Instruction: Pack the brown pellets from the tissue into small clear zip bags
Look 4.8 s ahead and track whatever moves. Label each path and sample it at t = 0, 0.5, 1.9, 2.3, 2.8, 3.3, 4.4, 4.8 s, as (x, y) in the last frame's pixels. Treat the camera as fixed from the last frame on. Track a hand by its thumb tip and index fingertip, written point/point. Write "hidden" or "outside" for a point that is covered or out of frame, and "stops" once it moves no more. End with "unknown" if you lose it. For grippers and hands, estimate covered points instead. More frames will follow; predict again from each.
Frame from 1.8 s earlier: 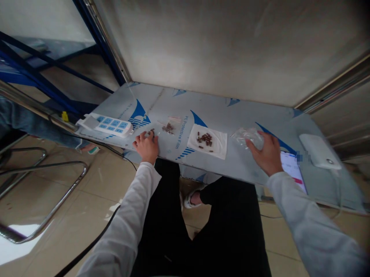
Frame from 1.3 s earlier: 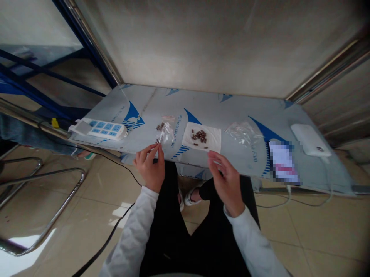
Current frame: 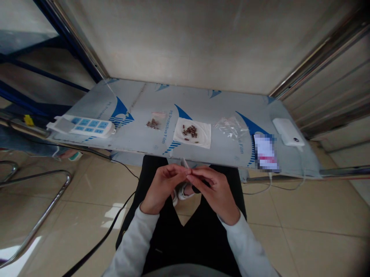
small clear zip bag: (186, 167) (191, 170) (197, 150) (195, 124) (193, 123) hidden (227, 128) (228, 127)
left hand: (190, 171)/(190, 172) (188, 174)/(185, 180) (168, 160)/(169, 175) (174, 163)/(176, 173) (174, 164)/(175, 174) (175, 164)/(176, 173) (163, 148)/(165, 155) (160, 127)/(154, 120)
right hand: (190, 177)/(186, 173) (196, 173)/(194, 174) (195, 156)/(194, 146) (202, 131)/(199, 124) (202, 126)/(197, 122) unknown

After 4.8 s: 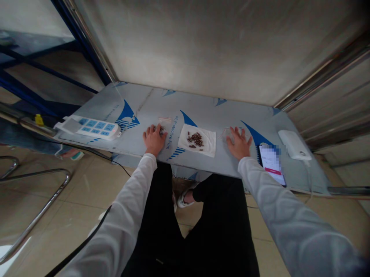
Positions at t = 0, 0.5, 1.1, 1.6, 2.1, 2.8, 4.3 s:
small clear zip bag: (164, 125) (162, 131) (191, 155) (199, 162) (204, 167) (205, 173) (202, 161)
left hand: (165, 132)/(160, 125) (160, 142)/(158, 133) (188, 147)/(190, 154) (199, 158)/(197, 160) (198, 167)/(195, 172) (196, 170)/(197, 168) (183, 159)/(181, 158)
right hand: (228, 137)/(230, 128) (207, 140)/(203, 134) (200, 162)/(192, 150) (199, 167)/(198, 160) (210, 167)/(207, 170) (194, 181)/(195, 162) (198, 163)/(200, 147)

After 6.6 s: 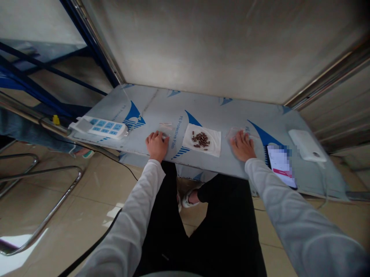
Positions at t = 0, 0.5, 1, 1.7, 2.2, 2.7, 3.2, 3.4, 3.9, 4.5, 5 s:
small clear zip bag: (164, 133) (162, 133) (186, 156) (201, 174) (202, 175) (202, 172) (201, 175) (203, 176) (207, 186) (216, 139) (204, 131)
left hand: (167, 137)/(163, 132) (162, 134)/(163, 130) (180, 158)/(181, 161) (198, 170)/(197, 172) (200, 174)/(201, 177) (187, 170)/(186, 174) (193, 176)/(192, 181) (192, 176)/(189, 183) (192, 179)/(194, 187) (178, 166)/(178, 176) (183, 166)/(182, 178)
right hand: (231, 139)/(238, 132) (229, 136)/(237, 124) (204, 159)/(199, 153) (204, 181)/(199, 170) (202, 176)/(197, 178) (210, 172)/(207, 172) (204, 174)/(201, 175) (207, 175)/(206, 174) (194, 203)/(194, 172) (212, 144)/(212, 138) (213, 137)/(210, 131)

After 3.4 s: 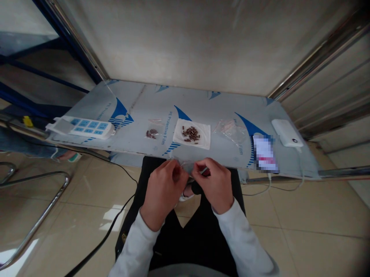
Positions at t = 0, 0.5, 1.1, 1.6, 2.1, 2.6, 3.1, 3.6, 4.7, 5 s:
small clear zip bag: (188, 168) (191, 177) (200, 131) (188, 124) (182, 122) (219, 123) (227, 129) stops
small clear zip bag: (153, 130) (153, 130) (153, 130) (153, 130) (153, 130) (153, 130) (153, 130) (154, 131) (184, 161) (182, 159)
left hand: (181, 170)/(179, 177) (181, 173)/(183, 180) (168, 162)/(169, 171) (173, 161)/(173, 173) (173, 161)/(174, 173) (173, 161)/(174, 173) (161, 150)/(164, 157) (156, 136)/(153, 131) (185, 155)/(185, 155) (185, 158)/(185, 162)
right hand: (196, 167)/(195, 166) (183, 195)/(182, 166) (201, 138)/(201, 132) (203, 131)/(200, 125) (200, 125)/(197, 124) (221, 130)/(236, 116) (217, 133)/(223, 125) (221, 130)/(226, 120) (186, 162)/(180, 153) (185, 168)/(183, 163)

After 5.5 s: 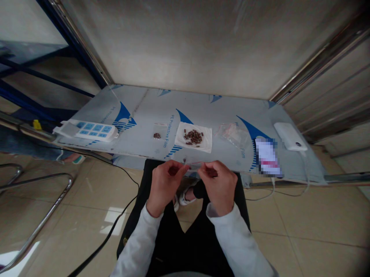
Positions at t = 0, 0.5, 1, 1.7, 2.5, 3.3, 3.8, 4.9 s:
small clear zip bag: (194, 165) (193, 173) (195, 171) (202, 131) (192, 127) (199, 128) (229, 130) (233, 133)
left hand: (190, 167)/(187, 171) (190, 169)/(189, 167) (186, 167)/(189, 165) (184, 166)/(186, 169) (181, 165)/(183, 168) (180, 165)/(182, 168) (181, 165)/(182, 169) (155, 137)/(152, 134)
right hand: (200, 166)/(199, 171) (187, 190)/(188, 157) (192, 180)/(190, 161) (205, 136)/(201, 128) (198, 127)/(197, 128) (204, 134)/(199, 124) (230, 133)/(239, 122) (226, 130)/(234, 120)

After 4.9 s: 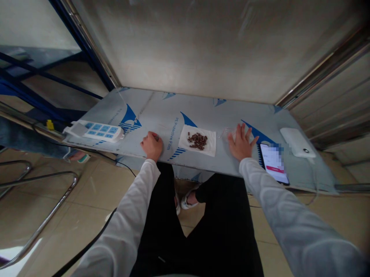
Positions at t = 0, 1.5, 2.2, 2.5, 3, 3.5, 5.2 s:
small clear zip bag: (157, 138) (197, 158) (197, 163) (202, 157) (202, 160) (200, 161) (236, 137)
left hand: (159, 139)/(156, 136) (197, 152)/(198, 153) (197, 158)/(194, 162) (195, 156)/(192, 157) (200, 156)/(197, 154) (189, 157)/(191, 156) (180, 149)/(180, 151)
right hand: (230, 134)/(238, 124) (196, 160)/(194, 148) (202, 158)/(198, 160) (210, 155)/(207, 150) (192, 173)/(201, 142) (195, 169)/(196, 156) (233, 134)/(248, 125)

